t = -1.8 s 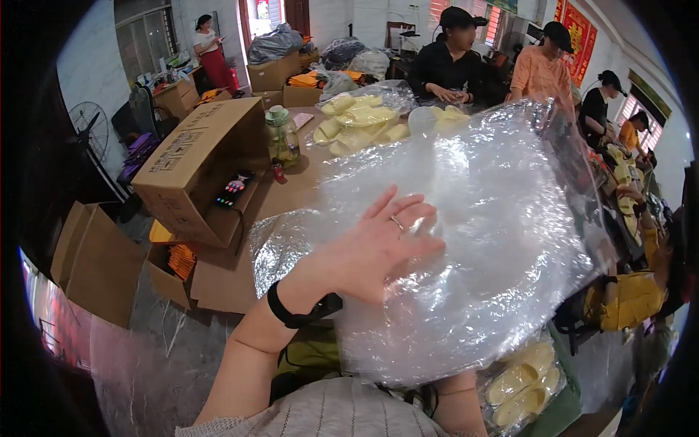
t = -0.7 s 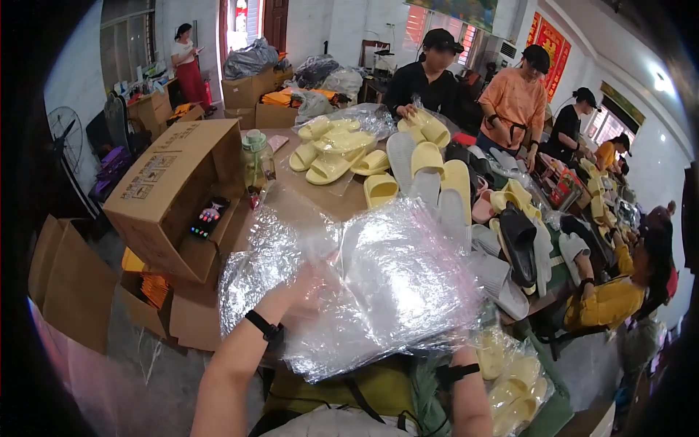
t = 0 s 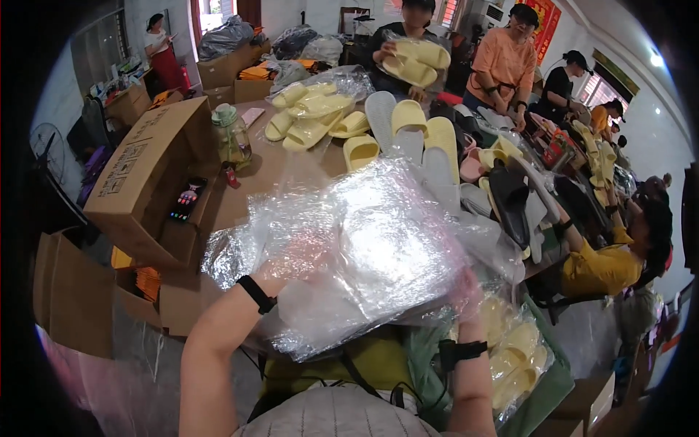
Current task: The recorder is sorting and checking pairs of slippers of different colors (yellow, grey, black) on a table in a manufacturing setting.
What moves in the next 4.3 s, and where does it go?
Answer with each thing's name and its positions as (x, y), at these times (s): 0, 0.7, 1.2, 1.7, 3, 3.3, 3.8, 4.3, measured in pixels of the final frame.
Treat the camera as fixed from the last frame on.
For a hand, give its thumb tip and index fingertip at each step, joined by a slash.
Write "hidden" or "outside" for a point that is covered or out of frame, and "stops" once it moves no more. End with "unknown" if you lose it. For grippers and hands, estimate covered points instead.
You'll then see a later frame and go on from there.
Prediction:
stack of clear plastic bags: (377, 251) (378, 249) (338, 282) (343, 262) (335, 260) (337, 262) (331, 272) (345, 281)
single clear plastic bag: (470, 257) (522, 263) (293, 188) (343, 224) hidden hidden hidden hidden
left hand: (320, 276)/(334, 251) (329, 273)/(356, 251) (339, 272)/(359, 246) (328, 274)/(348, 244) (316, 302)/(294, 267) (316, 306)/(296, 274) (310, 307)/(295, 277) (313, 314)/(301, 283)
right hand: (470, 271)/(458, 260) (556, 265)/(560, 241) (344, 112)/(328, 41) (393, 200)/(383, 189) (369, 223)/(360, 158) (344, 228)/(323, 179) (351, 234)/(355, 209) (373, 246)/(375, 225)

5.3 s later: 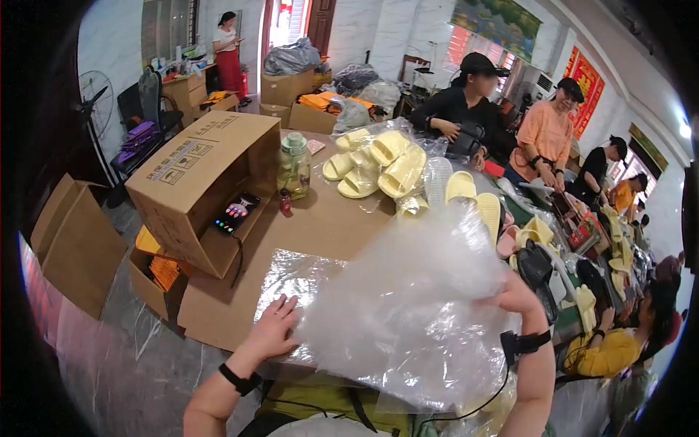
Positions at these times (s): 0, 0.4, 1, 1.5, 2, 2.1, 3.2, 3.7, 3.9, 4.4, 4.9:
stack of clear plastic bags: (410, 306) (398, 210) (355, 301) (352, 291) (359, 293) (363, 294) (356, 293) stops
left hand: (304, 337)/(302, 309) (353, 320)/(354, 297) (325, 334)/(322, 311) (306, 327)/(307, 304) (313, 329)/(305, 298) (309, 333)/(300, 302) (327, 362)/(330, 329) (300, 361)/(297, 329) (305, 358)/(308, 326) (326, 349)/(325, 314) (328, 357)/(325, 322)
right hand: (478, 303)/(474, 283) (512, 252)/(509, 240) (402, 287)/(400, 286) (395, 281)/(398, 276) (408, 274)/(452, 258) (409, 291)/(450, 258) (385, 331)/(405, 298) (346, 326)/(375, 302) (341, 333)/(366, 307) (471, 288)/(482, 275) (450, 269)/(463, 239)

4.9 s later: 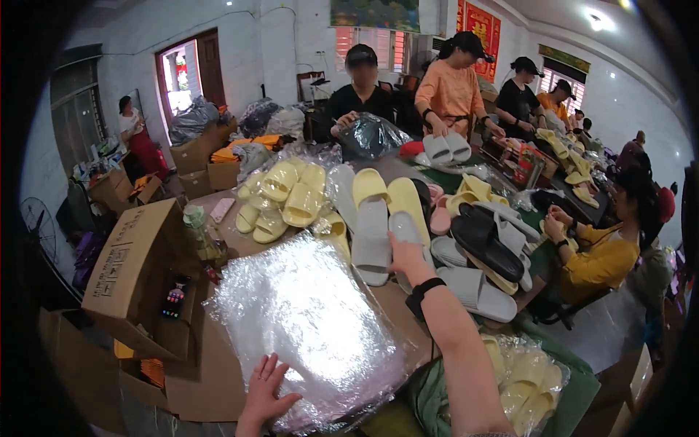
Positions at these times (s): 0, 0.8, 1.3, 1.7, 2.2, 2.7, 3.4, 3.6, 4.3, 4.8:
pair of grey slippers: (390, 243) (334, 267) (307, 329) (315, 321) (378, 328) (428, 386) (396, 400) (397, 396) (405, 392) (372, 403)
left hand: (301, 398)/(285, 368) (303, 394)/(288, 363) (304, 393)/(285, 363) (303, 390)/(286, 361) (297, 387)/(285, 359) (318, 388)/(313, 374) (306, 365)/(309, 353) (304, 364)/(308, 354) (323, 392)/(322, 369) (307, 378)/(322, 361)
right hand: (389, 269)/(390, 235) (375, 261)/(369, 244) (325, 324)/(330, 311) (305, 317)/(323, 304) (379, 334)/(388, 333) (435, 394)/(435, 377) (413, 411)/(413, 403) (405, 408)/(416, 403) (410, 402)/(423, 400) (386, 414)/(396, 406)

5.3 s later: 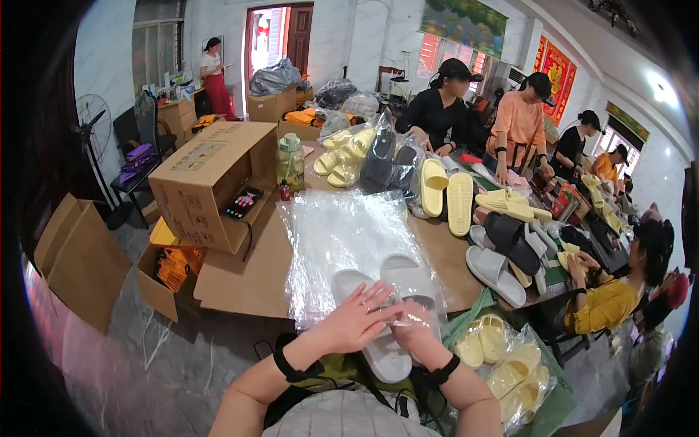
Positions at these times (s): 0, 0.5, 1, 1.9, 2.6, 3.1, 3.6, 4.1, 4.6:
pair of grey slippers: (388, 308) (376, 264) (376, 267) (474, 335) (514, 371) (506, 348) (497, 336) hidden hidden
clear plastic packaging bag: (366, 268) (376, 263) (371, 269) (470, 335) (514, 371) (506, 348) (500, 335) hidden hidden
left hand: (383, 325)/(401, 306) (368, 342)/(385, 304) (330, 279)/(324, 254) (322, 287)/(318, 265) (328, 291)/(324, 267) (328, 288)/(322, 265) (324, 292)/(321, 267) (319, 293)/(311, 262) (289, 258)/(274, 254)
right hand: (388, 320)/(393, 313) (366, 276)/(381, 253) (377, 272)/(385, 274) (477, 342)/(480, 339) (520, 364)/(522, 365) (511, 350)/(511, 350) (497, 330)/(494, 333) (531, 306)/(533, 302) (413, 259)/(418, 264)

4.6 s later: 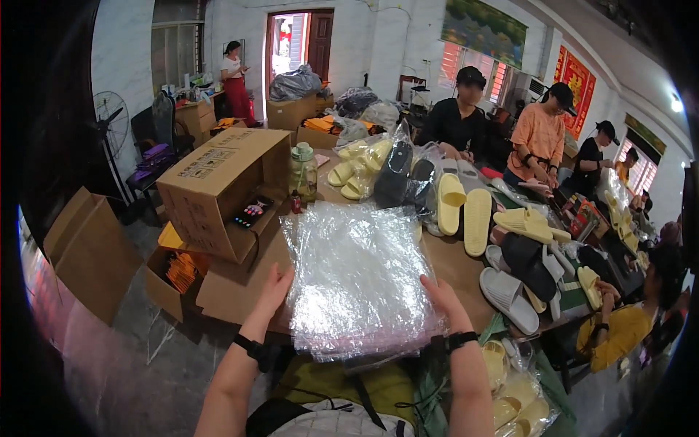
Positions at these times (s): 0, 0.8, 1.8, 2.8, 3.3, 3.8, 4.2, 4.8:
stack of clear plastic bags: (358, 282) (356, 317) (354, 302) (352, 297) (353, 300) (366, 305) stops
black slipper: (528, 265) (528, 265) (528, 265) (528, 265) (528, 265) (528, 265) (508, 256) (463, 273)
left hand: (293, 270)/(279, 264) (310, 303)/(288, 271) (302, 296)/(289, 277) (298, 297)/(290, 280) (285, 289)/(279, 272) (342, 344)/(345, 311) stops
right hand: (422, 278)/(427, 283) (408, 321)/(419, 305) (397, 321)/(426, 301) (402, 312)/(426, 298) (403, 311)/(426, 296) (505, 271)/(521, 265) (501, 256)/(511, 250) (452, 282)/(462, 261)

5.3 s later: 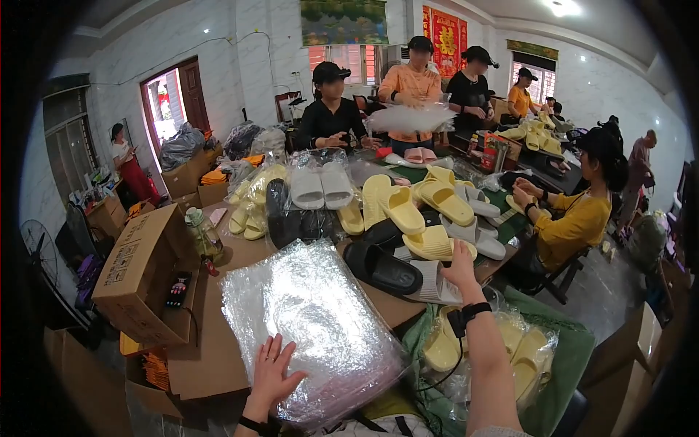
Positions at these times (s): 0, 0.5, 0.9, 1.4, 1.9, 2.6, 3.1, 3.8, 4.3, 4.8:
pair of grey slippers: (435, 281) (435, 281) (432, 289) (424, 283) (371, 283) (292, 339) (286, 301) (264, 325) (276, 326) (281, 325)
right hand: (447, 260)/(457, 241) (450, 269)/(460, 256) (448, 279)/(454, 271) (447, 271)/(443, 259) (409, 243)/(395, 236) (309, 354)/(292, 331) (328, 256)/(328, 254) (284, 299)/(285, 294) (270, 317)/(273, 299) (277, 319)/(286, 303)

